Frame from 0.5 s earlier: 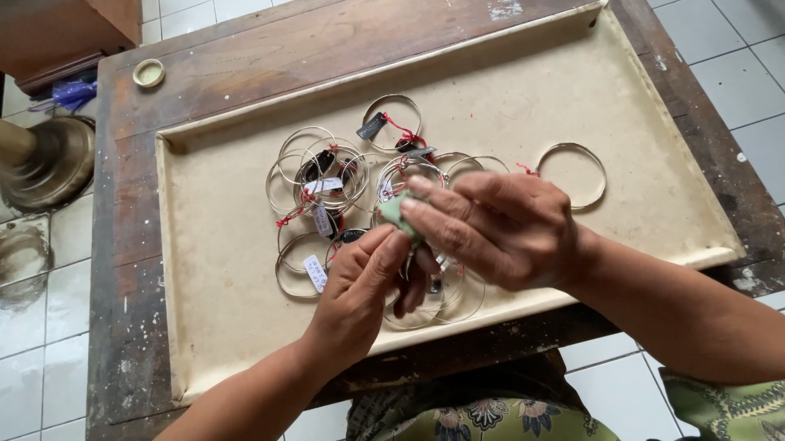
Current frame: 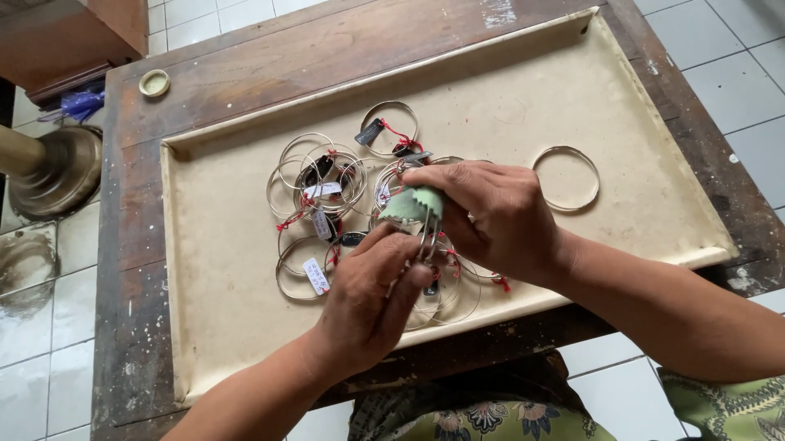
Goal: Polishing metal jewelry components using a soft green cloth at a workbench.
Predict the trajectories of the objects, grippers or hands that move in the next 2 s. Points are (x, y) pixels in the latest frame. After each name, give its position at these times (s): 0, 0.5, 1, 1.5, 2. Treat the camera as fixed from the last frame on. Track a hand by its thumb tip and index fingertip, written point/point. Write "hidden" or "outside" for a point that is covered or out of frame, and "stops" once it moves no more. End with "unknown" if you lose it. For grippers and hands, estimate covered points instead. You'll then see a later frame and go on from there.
bunch of silver bangles: (427, 245) (415, 238) stops
left hand: (424, 268)/(440, 266) (409, 252)/(420, 286) (393, 240)/(422, 277) (406, 256)/(428, 285) (406, 252)/(423, 289)
right hand: (432, 195)/(409, 180) (421, 207)/(411, 185) (424, 192)/(421, 185) (415, 201)/(417, 190) (413, 200)/(400, 181)

